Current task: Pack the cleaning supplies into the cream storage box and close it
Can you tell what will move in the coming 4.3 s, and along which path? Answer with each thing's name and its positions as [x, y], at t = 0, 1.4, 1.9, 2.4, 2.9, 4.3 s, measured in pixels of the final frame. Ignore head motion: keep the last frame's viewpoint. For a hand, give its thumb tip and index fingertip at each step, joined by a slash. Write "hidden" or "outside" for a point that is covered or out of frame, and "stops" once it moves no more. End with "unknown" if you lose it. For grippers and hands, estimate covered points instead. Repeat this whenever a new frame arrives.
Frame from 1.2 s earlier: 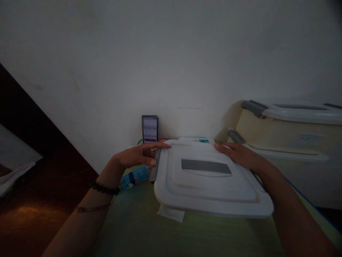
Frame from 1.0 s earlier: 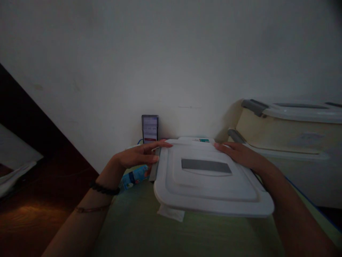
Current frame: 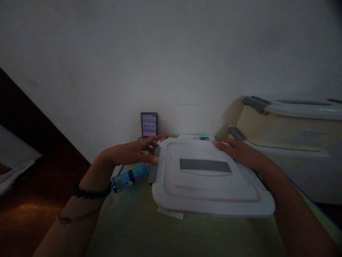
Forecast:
cream storage box with white lid: [207, 177] [198, 175] [196, 174] stops
left hand: [159, 161]/[167, 139] [176, 147]/[176, 139] stops
right hand: [214, 143]/[216, 152] [216, 142]/[213, 149] [218, 145]/[222, 153] [219, 144]/[216, 143] [220, 146]/[213, 142] [223, 133]/[214, 143]

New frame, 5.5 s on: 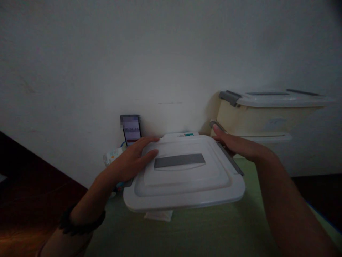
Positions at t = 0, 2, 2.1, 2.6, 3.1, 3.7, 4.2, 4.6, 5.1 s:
left hand: [158, 151]/[159, 140] [157, 146]/[159, 141] [157, 143]/[159, 141] [139, 131]/[149, 136] [146, 133]/[152, 142] [148, 135]/[153, 145] [148, 136]/[152, 147] [150, 137]/[153, 143] [149, 154]/[151, 150]
right hand: [211, 129]/[210, 153] [201, 139]/[198, 144] [201, 138]/[199, 145] [204, 124]/[193, 136] [202, 121]/[194, 138] [205, 122]/[193, 136] [205, 120]/[195, 136] unknown

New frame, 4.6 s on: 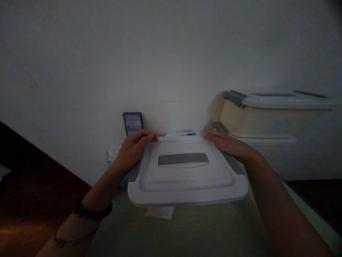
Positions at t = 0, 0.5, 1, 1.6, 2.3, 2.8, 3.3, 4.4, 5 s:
cream storage box with white lid: [185, 169] [183, 171] [232, 182] [279, 199] [264, 182] stops
cream storage box with white lid: [271, 115] [271, 115] [271, 115] [271, 115] [271, 115] [271, 112] [306, 77] outside outside
cream storage box with white lid: [265, 146] [265, 146] [265, 146] [265, 146] [265, 146] [259, 140] [274, 125] outside [297, 139]
left hand: [153, 135]/[156, 141] [151, 151]/[153, 148] [184, 148]/[182, 147] [252, 190]/[227, 159] [242, 112]/[218, 112] [243, 118]/[221, 111] [272, 95]/[250, 82] [311, 202]/[295, 111] [266, 173]/[244, 122]

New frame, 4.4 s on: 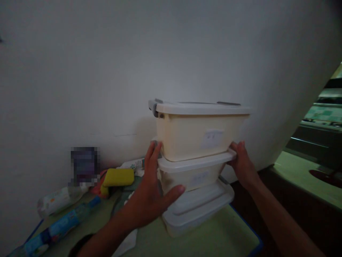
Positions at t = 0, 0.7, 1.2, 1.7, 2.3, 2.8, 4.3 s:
cream storage box with white lid: [197, 210] [189, 187] [180, 168] [178, 166] [178, 162] [178, 160] [179, 164]
cream storage box with white lid: [200, 130] [194, 121] [185, 116] stops
cream storage box with white lid: [195, 173] [190, 155] [182, 146] [181, 145] [181, 144] [182, 145] [178, 139]
left hand: [179, 190]/[158, 148] [182, 180]/[163, 149] [177, 165]/[159, 142] [174, 168]/[159, 143] [174, 163]/[161, 147] [175, 161]/[164, 150] [155, 110]/[164, 104]
right hand: [240, 142]/[219, 142] [221, 142]/[215, 137] [208, 133]/[203, 130] unknown

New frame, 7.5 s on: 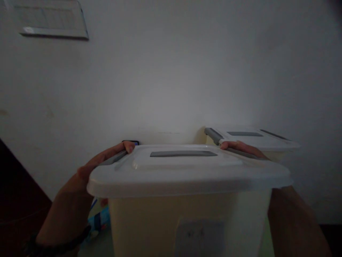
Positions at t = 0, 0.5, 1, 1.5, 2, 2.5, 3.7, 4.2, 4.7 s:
cream storage box with white lid: [190, 196] [191, 191] [198, 191] [188, 186] [195, 186] [192, 182] [184, 183] [173, 192] [172, 196]
right hand: [236, 143]/[224, 151] [237, 150]/[232, 158] unknown

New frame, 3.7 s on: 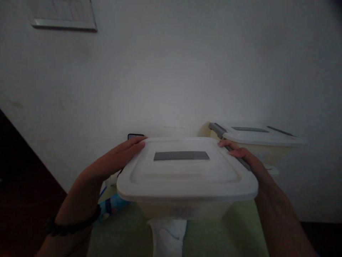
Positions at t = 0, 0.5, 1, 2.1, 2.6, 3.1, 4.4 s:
cream storage box with white lid: [185, 176] [176, 184] [175, 188] [178, 167] [173, 162] [170, 166] [176, 178]
right hand: [227, 154]/[221, 147] [222, 154]/[214, 147] [227, 164]/[208, 144] [227, 154]/[214, 146] [210, 156]/[204, 154] [209, 159]/[200, 158] [188, 173]/[183, 165]

